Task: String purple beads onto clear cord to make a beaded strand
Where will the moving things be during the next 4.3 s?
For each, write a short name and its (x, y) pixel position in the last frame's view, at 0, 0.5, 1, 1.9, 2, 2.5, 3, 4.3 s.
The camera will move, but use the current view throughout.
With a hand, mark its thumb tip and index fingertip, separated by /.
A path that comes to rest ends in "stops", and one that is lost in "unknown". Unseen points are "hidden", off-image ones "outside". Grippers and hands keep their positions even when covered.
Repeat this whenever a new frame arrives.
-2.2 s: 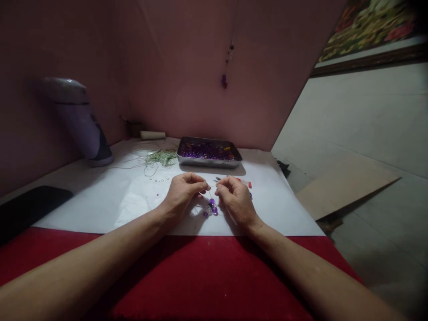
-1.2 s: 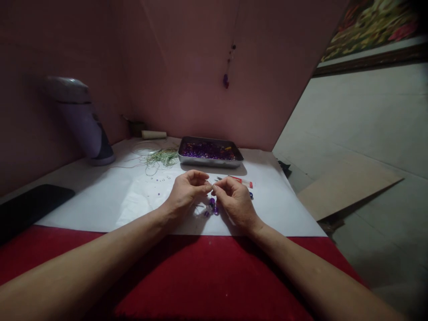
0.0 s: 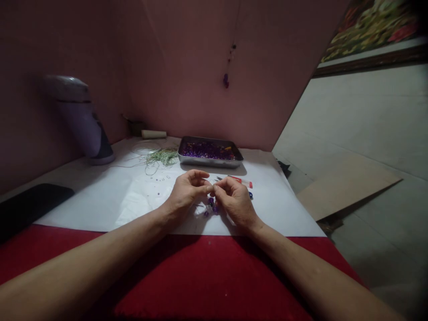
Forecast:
left hand: (215, 187)/(209, 177) (214, 187)/(206, 177) (210, 186)/(204, 175) (212, 186)/(206, 177) (212, 187)/(207, 178) (210, 189)/(212, 180) (215, 189)/(213, 180) (206, 183)/(207, 184)

